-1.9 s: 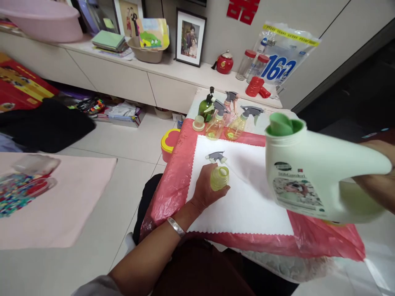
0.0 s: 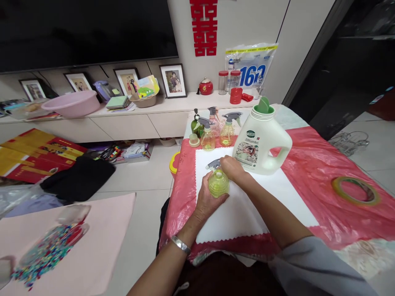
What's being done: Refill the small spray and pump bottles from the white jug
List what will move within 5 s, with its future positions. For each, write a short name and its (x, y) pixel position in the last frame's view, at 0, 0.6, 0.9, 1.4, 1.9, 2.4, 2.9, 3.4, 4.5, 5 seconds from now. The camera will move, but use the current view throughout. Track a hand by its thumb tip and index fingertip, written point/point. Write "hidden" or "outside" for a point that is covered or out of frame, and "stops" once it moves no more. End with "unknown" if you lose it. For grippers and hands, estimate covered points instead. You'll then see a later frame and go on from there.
grey trigger spray head: (215, 164) (238, 136) (276, 129) (220, 157) (216, 168) stops
right hand: (215, 168)/(220, 162) (241, 143)/(240, 145) (264, 137)/(262, 128) (223, 165)/(221, 160) (220, 173)/(217, 169) (222, 172)/(217, 166) (222, 173)/(219, 169) (220, 175)/(217, 171) (221, 177)/(219, 172) (222, 176)/(218, 171)

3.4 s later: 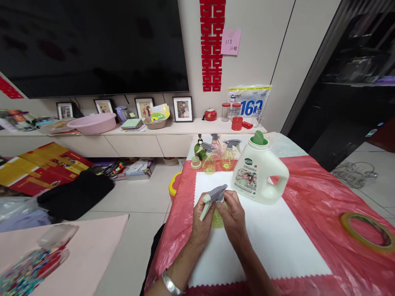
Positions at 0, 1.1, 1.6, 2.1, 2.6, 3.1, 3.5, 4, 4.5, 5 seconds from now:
grey trigger spray head: (215, 194) (214, 195) (215, 194) (214, 193) (216, 194) (218, 192) (219, 195) (222, 201) (222, 201) (214, 199)

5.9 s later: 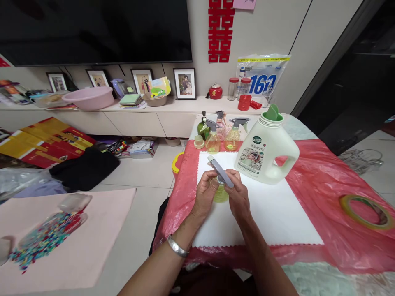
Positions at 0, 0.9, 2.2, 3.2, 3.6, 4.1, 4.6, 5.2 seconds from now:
yellow ribbed spray bottle: (220, 192) (219, 192) (220, 193) (222, 187) (233, 188) (241, 200) (301, 201) (316, 153)
grey trigger spray head: (220, 172) (224, 172) (227, 175) (236, 171) (277, 169) (285, 170) (351, 175) (338, 133)
left hand: (217, 179)/(218, 176) (217, 179)/(215, 174) (218, 181)/(216, 172) (216, 196)/(212, 181) (225, 207)/(220, 181) (219, 201)/(237, 201) (217, 187)/(218, 181) (210, 181)/(211, 171)
right hand: (226, 184)/(220, 173) (221, 184)/(220, 177) (221, 184)/(225, 175) (217, 196)/(224, 177) (234, 196)/(242, 172) (243, 219)/(250, 172) (290, 207)/(299, 184) (309, 148)/(326, 140)

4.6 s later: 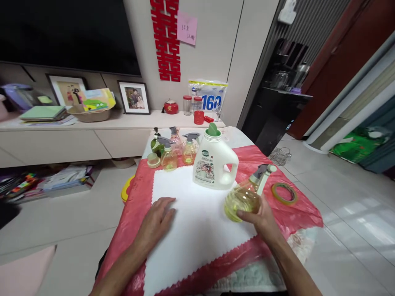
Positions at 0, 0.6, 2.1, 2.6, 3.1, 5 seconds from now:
yellow ribbed spray bottle: (243, 201) (251, 157) (245, 152) stops
grey trigger spray head: (263, 173) (259, 141) (251, 138) stops
yellow spray bottle with grey trigger: (169, 158) (169, 158) (169, 158) (169, 159) (169, 159) (169, 215)
left hand: (175, 209)/(176, 202) (168, 203)/(169, 191) (169, 198)/(170, 190) unknown
right hand: (236, 209)/(242, 186) (247, 153)/(256, 146) (257, 182)/(256, 176) (259, 183)/(257, 177) (259, 182)/(256, 177) (166, 210)/(166, 202)

